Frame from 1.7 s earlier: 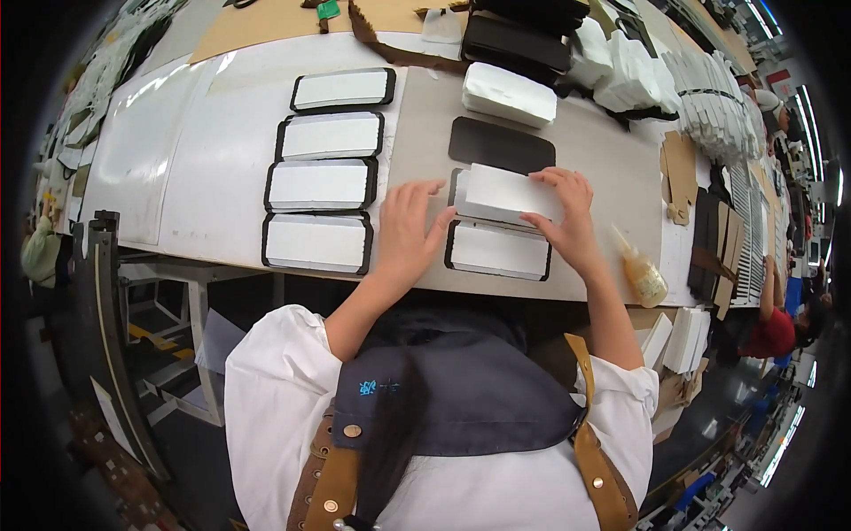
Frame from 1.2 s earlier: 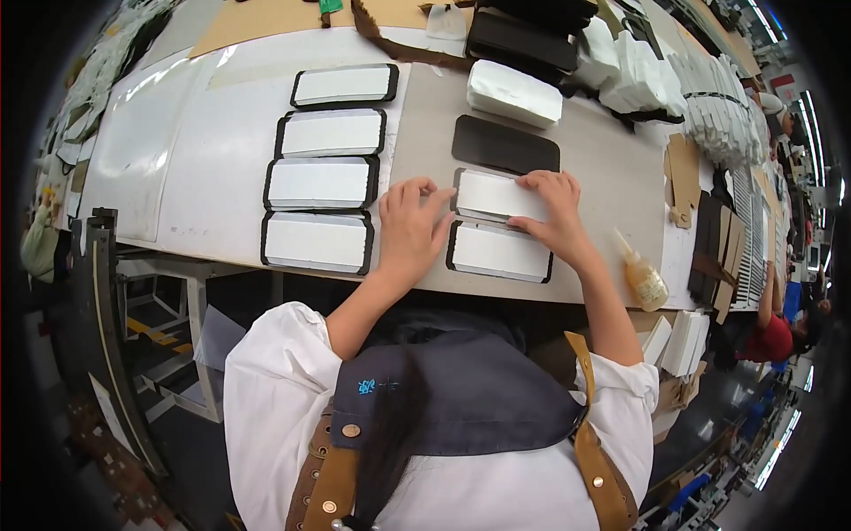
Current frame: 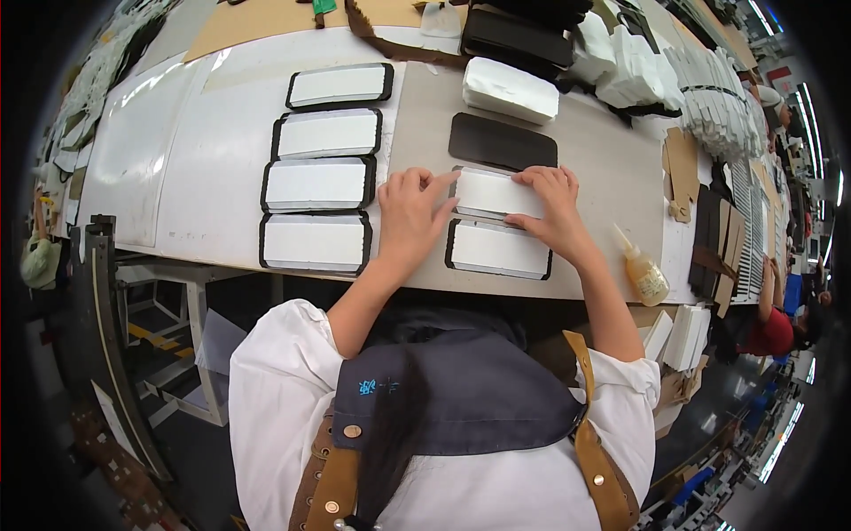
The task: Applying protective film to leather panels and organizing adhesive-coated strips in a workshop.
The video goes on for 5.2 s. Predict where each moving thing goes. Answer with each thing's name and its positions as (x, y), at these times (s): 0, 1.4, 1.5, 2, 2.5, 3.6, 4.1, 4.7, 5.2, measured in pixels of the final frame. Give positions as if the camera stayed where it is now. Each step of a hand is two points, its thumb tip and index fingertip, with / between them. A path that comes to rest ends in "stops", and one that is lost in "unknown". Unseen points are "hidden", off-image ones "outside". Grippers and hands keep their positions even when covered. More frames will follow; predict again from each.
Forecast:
white rectangular card: (497, 194) (501, 196) (502, 194) (502, 194) (502, 194) (476, 165) (317, 182) stops
black leather panel with white lining: (501, 196) (501, 196) (501, 196) (501, 196) (501, 196) (476, 165) (317, 182) stops
black leather panel with white lining: (499, 250) (499, 250) (499, 250) (499, 250) (499, 250) (326, 248) (326, 237) (311, 240) (311, 240)
left hand: (449, 203)/(453, 178) (446, 205)/(453, 180) (447, 205)/(454, 180) (501, 240)/(492, 184) (471, 228)/(455, 179) (281, 234)/(264, 199) (276, 232)/(245, 202) (349, 236)/(347, 213) (439, 239)/(450, 228)

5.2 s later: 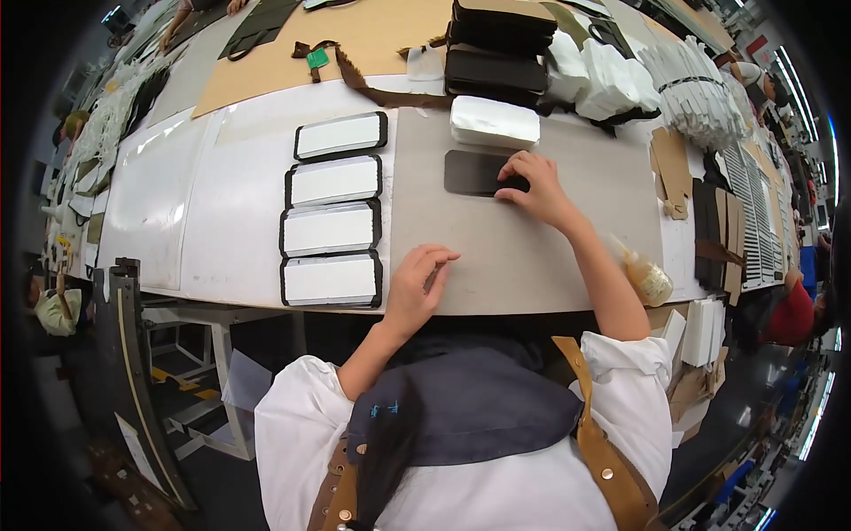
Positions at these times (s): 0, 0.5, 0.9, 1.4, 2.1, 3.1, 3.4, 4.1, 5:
black rounded leather panel: (492, 174) (493, 219) (493, 220) (495, 263) (498, 272) stops
glue squeeze bottle: (646, 277) (646, 277) (646, 277) (646, 277) (646, 277) (646, 277) (644, 276) (626, 247) (610, 240)
left hand: (445, 268)/(454, 257) (454, 268)/(458, 240) (460, 270)/(465, 243) (453, 276)/(471, 249) (467, 295)/(469, 246) (444, 274)/(450, 240) stops
right hand: (501, 194)/(506, 180) (500, 242)/(504, 238) (498, 241)/(503, 238) (509, 277)/(509, 275) (515, 283)/(528, 234) (601, 270)/(648, 255) (651, 283)/(657, 278) (642, 254)/(655, 236) (617, 245)/(639, 231)

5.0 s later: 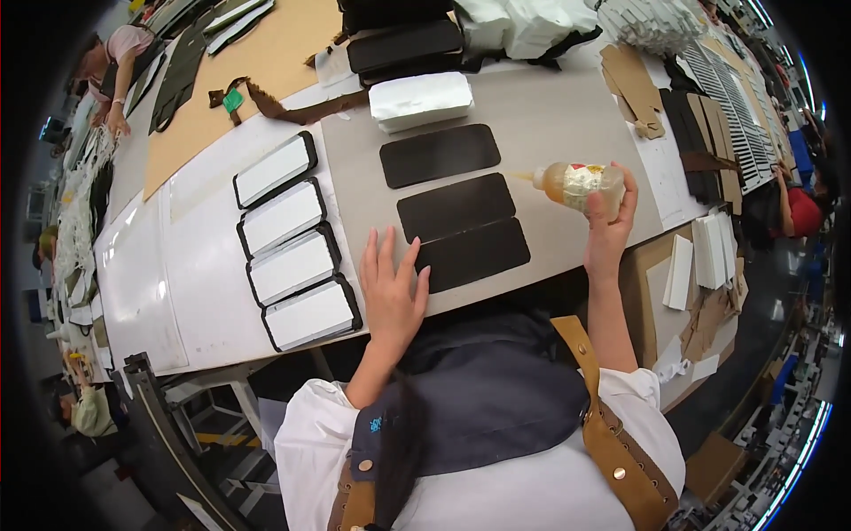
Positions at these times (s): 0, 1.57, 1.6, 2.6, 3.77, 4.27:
glue squeeze bottle: (582, 186) (538, 208) (534, 208) (495, 161) (478, 179) (570, 135)
right hand: (591, 190)/(613, 166) (523, 223)/(568, 179) (520, 224)/(565, 179) (517, 162)/(522, 127) (495, 179)/(485, 133) (592, 125)/(585, 104)

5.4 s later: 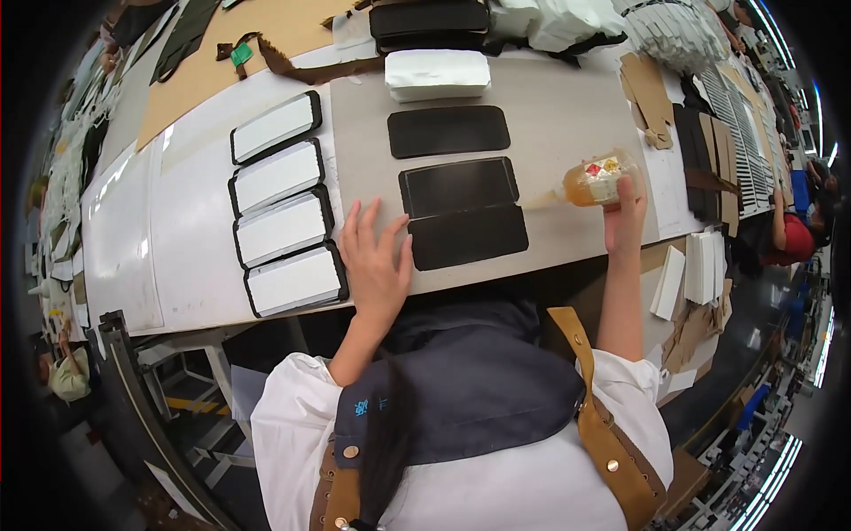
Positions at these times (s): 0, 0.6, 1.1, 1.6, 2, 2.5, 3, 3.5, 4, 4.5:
glue squeeze bottle: (598, 181) (586, 238) (551, 249) (492, 254) (592, 223) (583, 248) (546, 254) (492, 257) (502, 181) (494, 181)
left hand: (404, 241)/(402, 219) (396, 243)/(399, 222) (395, 242)/(399, 224) (384, 245)/(392, 222) stops
right hand: (622, 175)/(616, 153) (592, 252)/(626, 231) (542, 269)/(593, 238) (475, 285)/(534, 236) (631, 238)/(612, 205) (586, 265)/(620, 236) (540, 278)/(587, 237) (483, 291)/(532, 230) (518, 184)/(524, 134) (508, 182)/(513, 135)

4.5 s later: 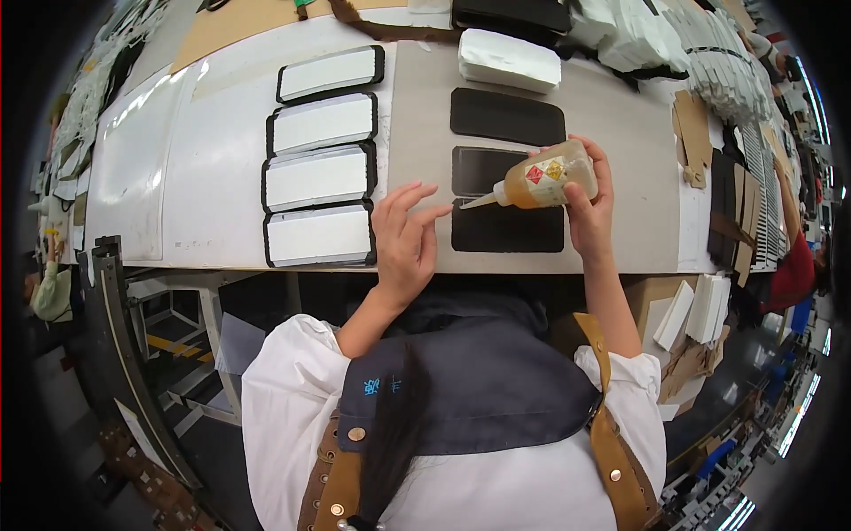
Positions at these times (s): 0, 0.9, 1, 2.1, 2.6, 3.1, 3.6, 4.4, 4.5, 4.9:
glue squeeze bottle: (548, 178) (643, 202) (639, 203) (648, 266) (609, 305) (566, 310) (566, 293) (680, 243) stops
right hand: (563, 182)/(574, 139) (671, 207)/(666, 179) (661, 205)/(663, 179) (675, 283)/(663, 253) (607, 320)/(642, 304) (548, 330)/(608, 306) (578, 330)/(607, 276) (586, 117)/(594, 99) (508, 86)/(518, 63) (493, 60)/(501, 61)

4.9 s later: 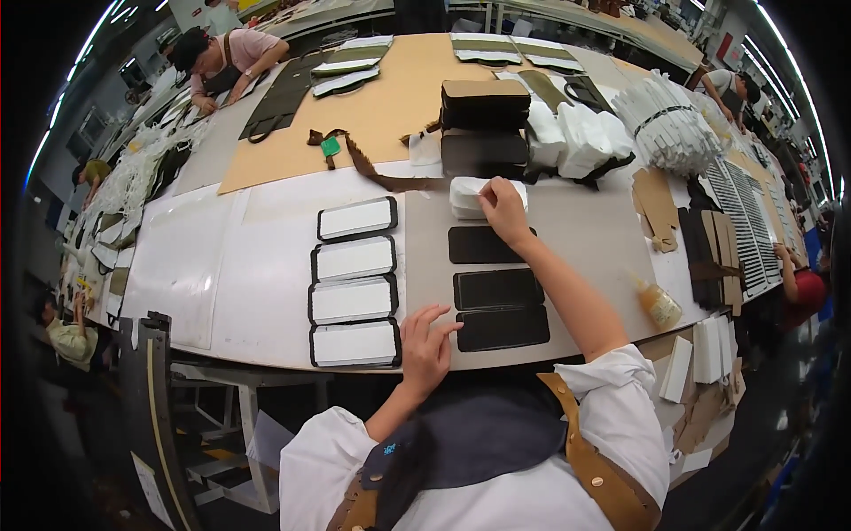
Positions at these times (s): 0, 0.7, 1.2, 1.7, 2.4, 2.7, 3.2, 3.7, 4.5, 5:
thin white film sheet: (484, 194) (470, 276) (487, 288) (504, 319) (504, 328) stops
left hand: (444, 334)/(456, 324) (471, 302)/(476, 273) (464, 284)/(484, 277) (473, 329)/(457, 339) (474, 339)/(458, 339) (475, 337)/(458, 337) (470, 336)/(459, 328) (497, 351)/(496, 315) (472, 330)/(446, 289) (469, 328)/(456, 298)
right hand: (479, 198)/(485, 198) (478, 303)/(480, 293) (538, 279)/(508, 286) (536, 320)/(547, 320) (532, 332)/(546, 328) (532, 331)/(547, 326) (537, 326)/(549, 327) (518, 342)/(533, 304) (492, 209)/(491, 191) (499, 176)/(499, 184)

